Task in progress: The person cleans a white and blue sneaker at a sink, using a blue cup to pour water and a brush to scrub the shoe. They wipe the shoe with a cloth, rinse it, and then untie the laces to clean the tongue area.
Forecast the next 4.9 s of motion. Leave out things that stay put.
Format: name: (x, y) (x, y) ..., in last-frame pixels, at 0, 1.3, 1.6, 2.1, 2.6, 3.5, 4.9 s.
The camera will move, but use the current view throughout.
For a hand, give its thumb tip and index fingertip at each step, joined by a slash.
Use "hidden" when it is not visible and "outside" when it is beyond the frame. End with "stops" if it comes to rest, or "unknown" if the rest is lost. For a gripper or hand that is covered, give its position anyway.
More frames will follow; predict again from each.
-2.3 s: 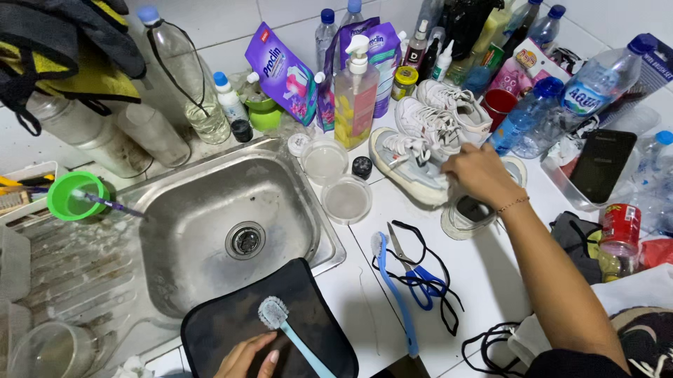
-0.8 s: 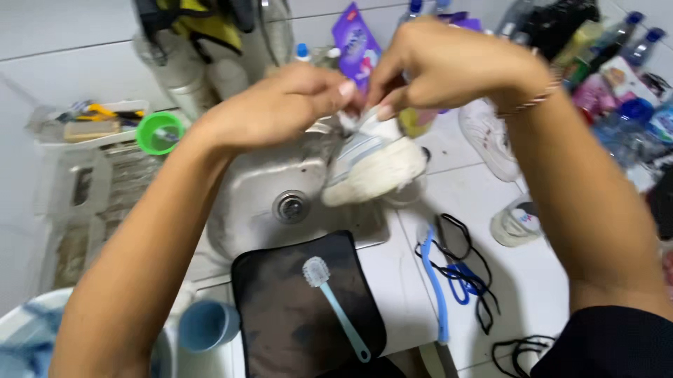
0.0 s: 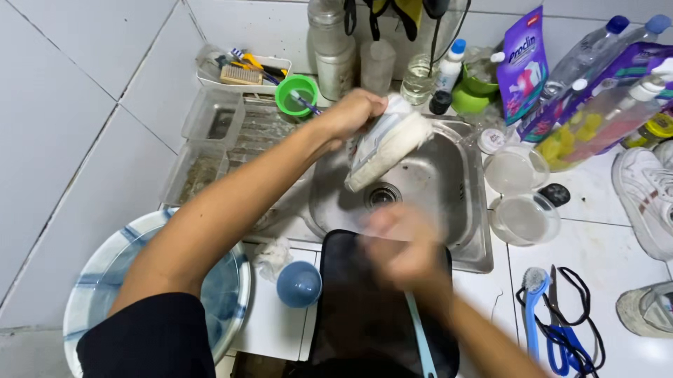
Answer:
white and blue sneaker: (387, 143) (369, 136) (366, 140) (388, 142) (395, 143) (386, 121) (375, 144)
blue plastic cup: (299, 283) (219, 279) (390, 176) (484, 84) (491, 81) (479, 289) (497, 279)
left hand: (383, 109)/(389, 112) (367, 97)/(356, 111) (366, 105)/(366, 121) (391, 104)/(372, 118) (396, 106)/(376, 114) (367, 73)/(378, 81) (352, 117)/(351, 123)
right hand: (371, 223)/(373, 217) (235, 303)/(208, 249) (397, 205)/(390, 151) (488, 126)/(481, 50) (495, 123)/(487, 47) (464, 317)/(491, 270) (529, 339)/(537, 327)

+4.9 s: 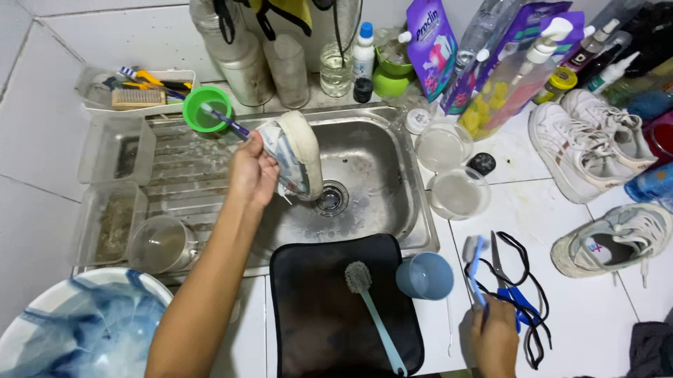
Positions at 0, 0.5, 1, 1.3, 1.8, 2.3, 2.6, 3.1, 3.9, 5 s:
white and blue sneaker: (292, 154) (301, 157) (283, 151) (283, 154) (284, 155) (289, 145) (280, 133) (281, 129) (297, 145) (282, 195)
blue long-handled brush: (475, 281) (355, 150) (325, 151) (321, 170) (319, 164) (328, 162) (332, 195) (337, 187) (329, 198) (318, 231)
left hand: (259, 130)/(260, 137) (273, 134)/(288, 135) (249, 121)/(265, 120) (248, 122)/(263, 120) (251, 124)/(264, 122) (241, 118)/(254, 120) (234, 113)/(247, 112) (233, 118)/(249, 113) (244, 101)/(302, 120) (233, 131)/(274, 176)
right hand: (479, 309)/(483, 296) (384, 189)/(370, 167) (340, 187)/(337, 172) (336, 208)/(330, 190) (336, 202)/(331, 181) (340, 193)/(337, 177) (339, 221)/(337, 209) (340, 213)/(340, 199) (357, 238)/(345, 210) (355, 260)/(337, 240)

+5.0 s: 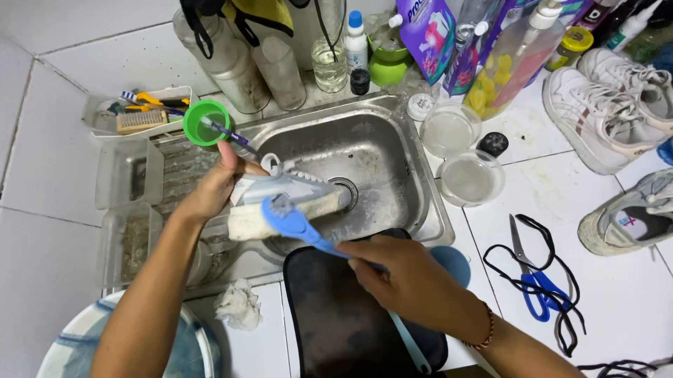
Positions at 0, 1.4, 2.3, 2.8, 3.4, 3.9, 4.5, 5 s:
white and blue sneaker: (282, 203) (262, 200) (250, 172) (264, 150) (313, 162) (316, 177) (316, 180) (312, 170)
blue plastic cup: (451, 266) (451, 266) (451, 266) (437, 268) (183, 276) outside (247, 131) (337, 107)
blue long-handled brush: (316, 239) (363, 220) (338, 273) (341, 283) stops
left hand: (223, 145)/(272, 183) (142, 152)/(209, 171) (124, 140)/(200, 139) (203, 116)/(252, 126) (286, 154)/(290, 149) (292, 167)/(300, 156) (292, 177)/(293, 164) (279, 156)/(299, 151)
right hand: (356, 265)/(336, 246) (384, 251)/(374, 236) (341, 306)/(343, 283) (413, 285)/(458, 255) (209, 315)/(174, 245) outside (271, 157)/(216, 99) (352, 137)/(319, 76)

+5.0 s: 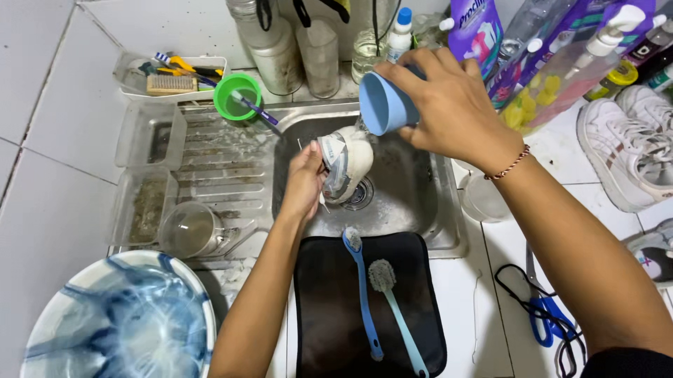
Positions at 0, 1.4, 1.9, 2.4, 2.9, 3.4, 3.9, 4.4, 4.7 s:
white and blue sneaker: (346, 163) (313, 167) (300, 170) (292, 169) (269, 156) (273, 147) (287, 144) (271, 149) (297, 203)
blue plastic cup: (391, 102) (429, 195) (288, 307) (285, 275) (283, 240) (340, 139) (361, 122) (399, 134) (419, 156)
left hand: (316, 143)/(336, 141) (293, 126)/(299, 129) (289, 134)/(293, 140) (282, 139)/(285, 150) (251, 119)/(257, 122) (260, 110)/(263, 114) (263, 101)/(266, 104) (219, 100)/(232, 98) (265, 218)/(275, 205)
right hand: (399, 135)/(381, 68) (431, 223)/(433, 169) (293, 322)/(259, 303) (148, 341)/(134, 347) (293, 267)/(268, 203) (347, 176)/(321, 95) (371, 157)/(343, 85) (394, 166)/(397, 103) (415, 186)/(417, 128)

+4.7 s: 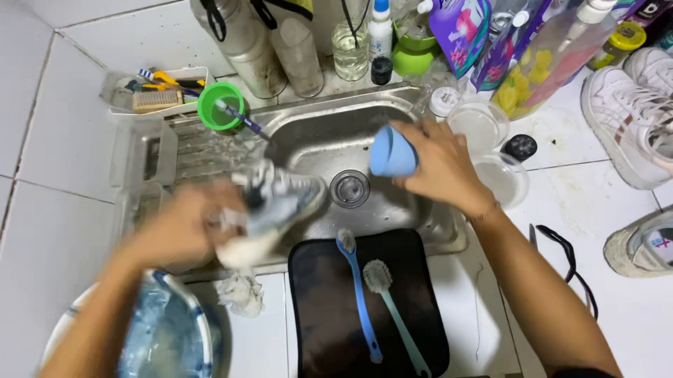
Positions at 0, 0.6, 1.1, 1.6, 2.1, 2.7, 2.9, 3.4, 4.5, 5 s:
white and blue sneaker: (271, 212) (276, 256) (277, 252) (260, 209) (243, 221) (232, 208) (232, 196) (245, 184) (315, 170) (307, 152)
blue plastic cup: (393, 152) (354, 180) (385, 191) (468, 256) (481, 244) stops
crumpled white cloth: (240, 293) (240, 293) (240, 293) (240, 293) (240, 293) (242, 292) (310, 182) (291, 173) (356, 144) (332, 135)
left hand: (239, 231)/(249, 217) (252, 328)/(258, 309) (239, 306)/(253, 292) (231, 227)/(235, 219) (218, 229)/(230, 214) (193, 213)/(203, 204) (192, 202)/(199, 196) (223, 194)/(231, 192) (301, 155)/(305, 150) (298, 133)/(301, 130)
right hand: (396, 183)/(393, 122) (369, 203)/(333, 170) (388, 213)/(392, 166) (451, 286)/(494, 233) (267, 315)/(265, 309) (245, 296)/(244, 291) (298, 189)/(306, 173) (284, 176)/(285, 165) (354, 145)/(355, 130) (318, 167)/(317, 155)

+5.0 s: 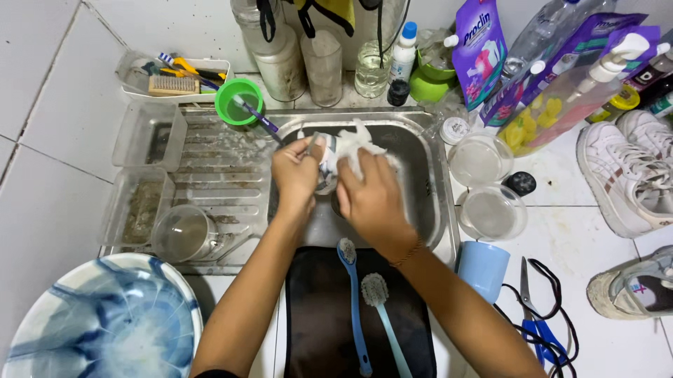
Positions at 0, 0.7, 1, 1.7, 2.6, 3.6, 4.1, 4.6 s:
white and blue sneaker: (327, 160) (308, 133) (299, 147) (270, 107) (257, 95) (248, 124) (244, 122) (246, 129)
crumpled white cloth: (359, 147) (338, 112) (338, 120) (348, 177) (395, 185) (376, 153) (379, 170) (371, 147)
left hand: (322, 140)/(324, 138) (306, 122)/(297, 103) (281, 109)/(275, 96) (219, 71)/(213, 61) (285, 113)/(203, 61) (212, 121)/(179, 111) (172, 115)/(149, 114) (181, 127)/(177, 124)
right hand: (341, 175)/(340, 164) (335, 133)/(331, 120) (327, 143)/(320, 131) (345, 185)/(344, 175) (422, 182)/(416, 161) (366, 161)/(363, 156) (376, 175)/(371, 164) (367, 152)/(360, 142)

